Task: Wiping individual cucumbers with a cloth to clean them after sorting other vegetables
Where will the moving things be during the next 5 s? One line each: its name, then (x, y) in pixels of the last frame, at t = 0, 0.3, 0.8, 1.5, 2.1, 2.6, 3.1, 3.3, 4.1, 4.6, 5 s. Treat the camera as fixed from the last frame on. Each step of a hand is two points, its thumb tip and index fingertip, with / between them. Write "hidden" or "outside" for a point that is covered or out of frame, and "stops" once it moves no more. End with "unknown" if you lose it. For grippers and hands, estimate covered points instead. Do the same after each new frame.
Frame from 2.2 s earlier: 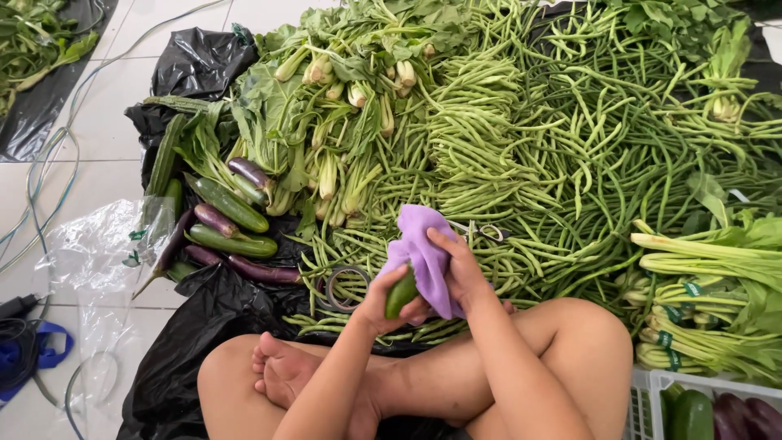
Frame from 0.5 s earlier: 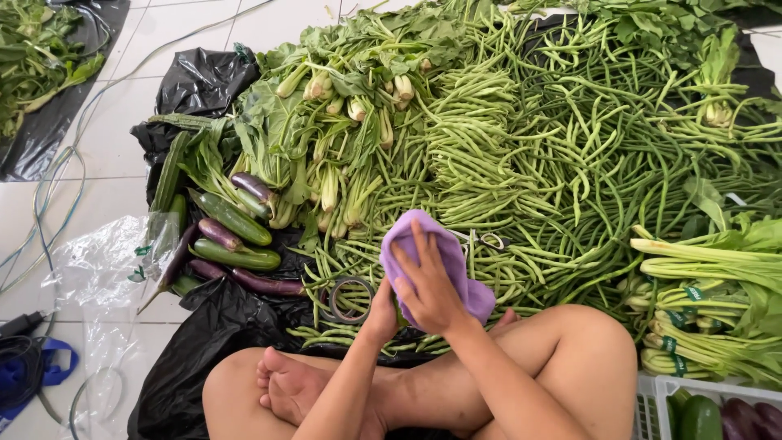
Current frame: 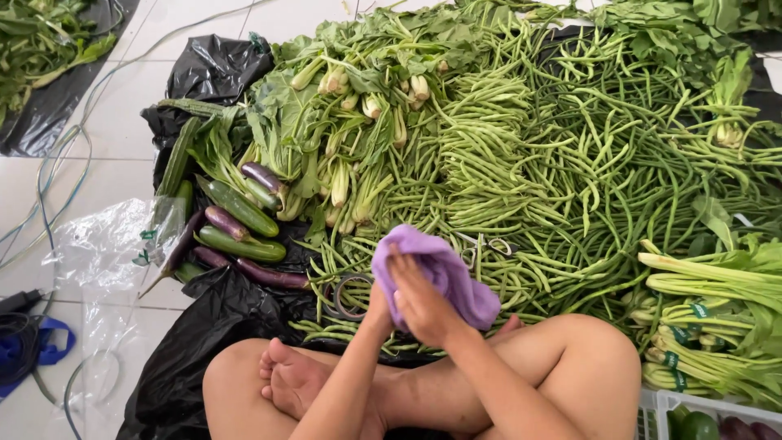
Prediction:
green cucumber: hidden hidden hidden (432, 294) (431, 299) (430, 303) (407, 278) (388, 248) (397, 270) (403, 284) (406, 290)
purple cloth: (435, 274) (434, 273) (441, 277) (451, 261) (437, 273) (434, 273) (438, 271) (423, 267) (441, 264) (437, 262) (423, 270)
left hand: (401, 265)/(417, 280) (405, 269)/(417, 280) (421, 299)/(415, 265) (427, 277)/(440, 313) (432, 313)/(431, 299) (447, 326)/(437, 325) (423, 290)/(409, 274) (395, 256)/(359, 237) (412, 273)/(415, 253) (397, 253)/(413, 259) (387, 264)/(390, 247)
right hand: (396, 289)/(386, 256) (424, 246)/(429, 220) (422, 254)/(426, 240) (480, 226)/(464, 222) (440, 242)/(445, 243) (443, 248)/(438, 233) (465, 237)/(468, 241) (427, 240)/(432, 238) (418, 243)/(427, 245) (418, 251)/(417, 236) (392, 294)/(388, 265)

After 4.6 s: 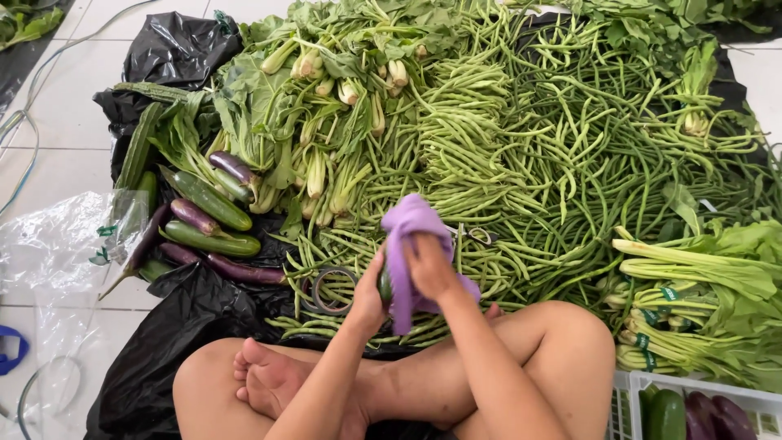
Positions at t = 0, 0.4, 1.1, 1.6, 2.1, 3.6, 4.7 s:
green cucumber: (386, 276) (390, 282) (396, 291) (391, 263) (400, 280) hidden hidden
left hand: (380, 246)/(395, 251) (370, 257)/(371, 240) (392, 266)/(398, 243) (382, 257)/(383, 233) (395, 263)/(401, 236) (362, 256)/(370, 249) (362, 250)/(377, 240)
right hand: (401, 242)/(398, 228) (376, 286)/(371, 258) (411, 237)/(411, 215) (406, 244)/(420, 229) (397, 242)/(428, 200) (356, 276)/(354, 251) (357, 286)/(349, 252)

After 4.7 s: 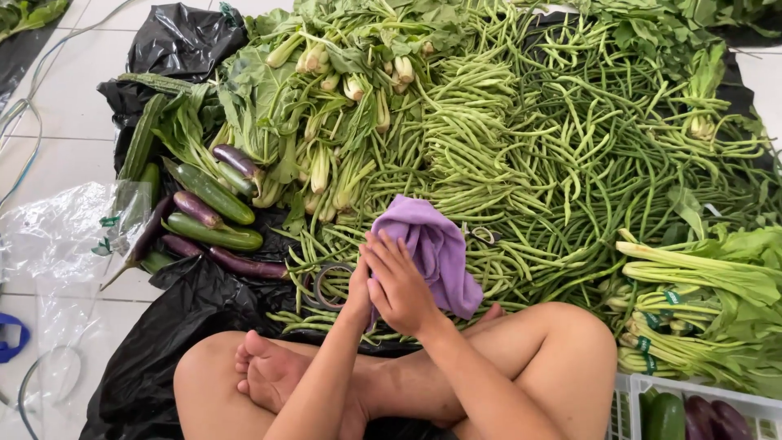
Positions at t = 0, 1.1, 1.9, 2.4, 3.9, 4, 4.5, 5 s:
green cucumber: hidden hidden (415, 266) (416, 263) (416, 268) (416, 272) (413, 250) (386, 243)
left hand: (371, 245)/(386, 235) (367, 246)/(379, 236) (402, 258)/(407, 264) (429, 296)/(420, 290) (423, 292)/(410, 269) (430, 296)/(420, 269) (412, 270)/(402, 256) (368, 243)/(371, 255)
right hand: (366, 280)/(359, 246) (373, 276)/(358, 251) (439, 222)/(442, 220) (431, 230)/(434, 225) (446, 226)/(450, 225) (453, 226)/(447, 223) (463, 227)/(454, 222) (425, 237)/(423, 213)

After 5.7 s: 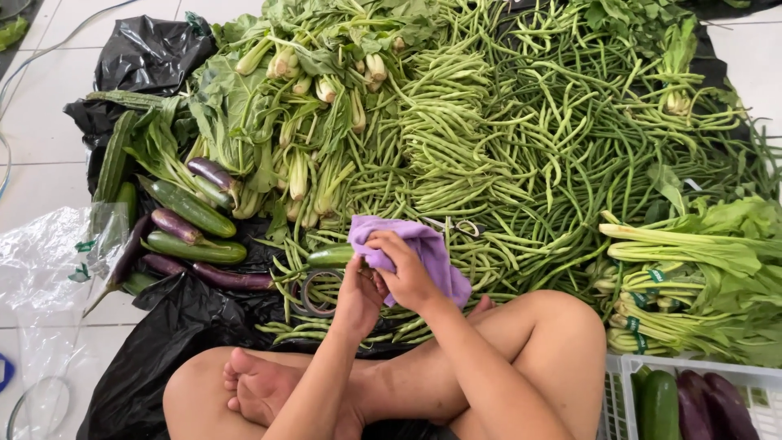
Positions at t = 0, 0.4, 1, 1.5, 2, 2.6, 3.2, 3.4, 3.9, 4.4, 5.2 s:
green cucumber: (342, 255) (358, 245) (372, 270) (387, 295) (396, 301) (395, 293) (372, 269) (383, 266) (392, 265) (408, 275) (403, 272)
purple cloth: (411, 257) (413, 262) (413, 254) (406, 255) (402, 268) (407, 268) (415, 256) (409, 255) (398, 263) (393, 252) (398, 256)
left hand: (352, 252)/(370, 262) (386, 267)/(387, 257) (362, 249)/(392, 245) (366, 250)/(412, 280) (412, 290)/(411, 303) (409, 295)/(409, 292) (365, 236)/(385, 247) (374, 241)/(393, 261) (386, 249)/(398, 268) (400, 262)/(416, 288) (396, 257)/(405, 282)
right hand: (371, 266)/(363, 250) (382, 253)/(365, 232) (380, 243)/(363, 225) (391, 237)/(396, 222) (403, 223)/(406, 244) (419, 219)/(411, 243) (377, 249)/(372, 213) (386, 235)/(404, 202) (394, 244)/(384, 247) (452, 216)/(419, 213) (432, 221)/(421, 219)

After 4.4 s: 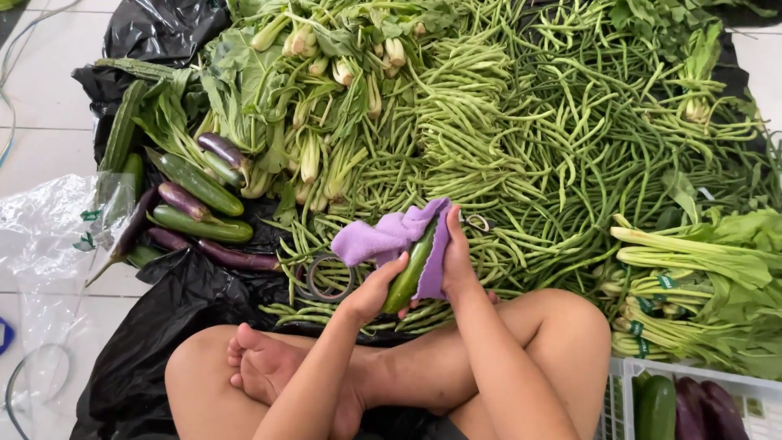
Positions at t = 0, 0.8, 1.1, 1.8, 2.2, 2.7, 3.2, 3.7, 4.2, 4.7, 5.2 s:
green cucumber: (412, 265) (406, 262) (363, 209) (397, 245) (419, 269) (380, 279) (351, 207) (378, 245) (411, 268) (416, 260) (405, 271)
purple cloth: (397, 242) (402, 246) (408, 252) (407, 247) (401, 233) (412, 243) (405, 248) (420, 239) (401, 232) (402, 235) (395, 250)
left hand: (405, 252)/(419, 278) (400, 246)/(407, 272) (382, 231)/(392, 254) (382, 243)/(397, 241) (414, 267)/(421, 241) (378, 236)/(392, 232) (379, 236)/(393, 232) (359, 237)/(381, 226) (433, 284)/(415, 234) (441, 284)/(426, 287) (429, 285)/(405, 269)
right hand: (458, 208)/(424, 204) (438, 212)/(427, 209) (363, 263)/(360, 221) (364, 267)/(347, 236) (433, 204)/(423, 180) (376, 261)/(351, 241) (363, 282)/(341, 254) (380, 241)/(382, 207) (410, 217)/(409, 196) (411, 224)/(419, 212) (407, 227)/(411, 230)

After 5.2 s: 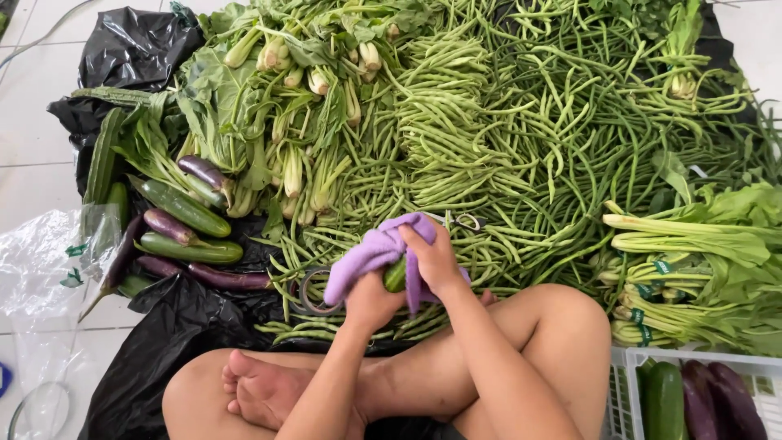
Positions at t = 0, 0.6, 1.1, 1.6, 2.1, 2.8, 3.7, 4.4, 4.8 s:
green cucumber: (396, 273) (400, 281) (407, 317) (391, 271) (395, 304) (415, 303) (396, 279) (396, 278) (364, 253)
purple cloth: (381, 253) (379, 265) (386, 288) (384, 258) (377, 286) (377, 298) (380, 256) (380, 259) (396, 244)
left hand: (420, 286)/(396, 270) (416, 298)/(401, 291) (420, 326)/(432, 312) (416, 282)/(396, 269) (397, 317)/(395, 318) (419, 308)/(408, 321) (417, 302)/(407, 309) (416, 291)/(403, 291) (346, 246)/(383, 255)
right hand: (392, 228)/(396, 231) (387, 253)/(393, 243) (412, 307)/(392, 275) (381, 244)/(389, 232) (396, 324)/(388, 344) (413, 313)/(392, 301) (385, 231)/(389, 228) (387, 230)/(404, 214) (416, 208)/(394, 221)

